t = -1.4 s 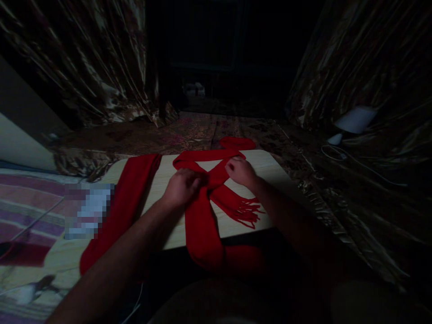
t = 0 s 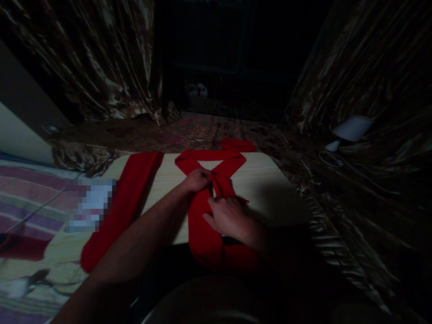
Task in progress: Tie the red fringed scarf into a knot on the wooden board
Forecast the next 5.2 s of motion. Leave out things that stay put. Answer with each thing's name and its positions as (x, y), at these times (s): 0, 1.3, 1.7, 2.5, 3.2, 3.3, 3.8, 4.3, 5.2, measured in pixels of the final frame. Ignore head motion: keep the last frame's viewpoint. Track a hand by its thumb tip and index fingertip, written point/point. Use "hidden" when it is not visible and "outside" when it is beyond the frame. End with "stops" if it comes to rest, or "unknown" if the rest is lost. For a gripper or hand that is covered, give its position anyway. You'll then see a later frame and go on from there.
left hand: (211, 180)/(214, 181) (218, 168)/(208, 179) (214, 161)/(208, 172) (214, 202)/(222, 194) (213, 196)/(215, 177) (213, 197)/(214, 182) (216, 208)/(221, 189) (215, 186)/(219, 177) (214, 197)/(219, 179)
right hand: (205, 210)/(210, 205) (225, 205)/(217, 202) (229, 187)/(215, 186) (229, 190)/(225, 190) unknown

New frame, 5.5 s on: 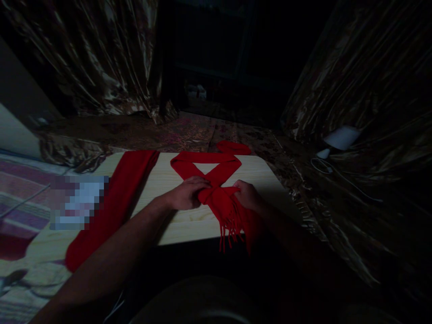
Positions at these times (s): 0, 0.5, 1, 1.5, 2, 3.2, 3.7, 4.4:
red fringed scarf: (214, 189) (214, 181) (214, 185) (215, 187) (215, 185) (217, 184) (210, 180) (206, 182)
left hand: (201, 201)/(212, 187) (203, 184)/(207, 185) (205, 199)/(210, 191) (205, 205)/(218, 191) (206, 205)/(219, 190) (208, 197)/(214, 180) (206, 180)/(199, 176) (202, 179)/(197, 167)
right hand: (236, 192)/(233, 191) (231, 175)/(228, 175) (234, 188)/(228, 189) (249, 193)/(251, 192) (265, 187)/(267, 186) (267, 145)/(267, 132) (197, 157)/(201, 153) (205, 176)/(203, 170)

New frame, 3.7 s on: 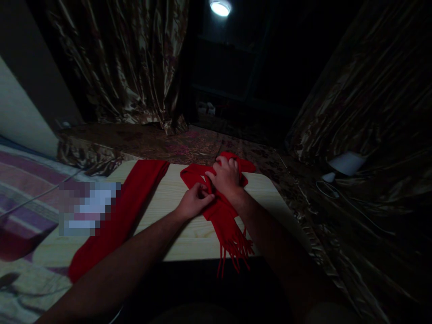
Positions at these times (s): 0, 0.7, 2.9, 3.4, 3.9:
left hand: (214, 195)/(207, 191) (209, 194)/(205, 181) (200, 188)/(197, 183) (210, 186)/(211, 183) (200, 183)/(200, 179)
right hand: (208, 172)/(211, 169) (213, 191)/(211, 185) (215, 182)/(222, 177) (214, 183)/(220, 178) (217, 178)/(217, 179)

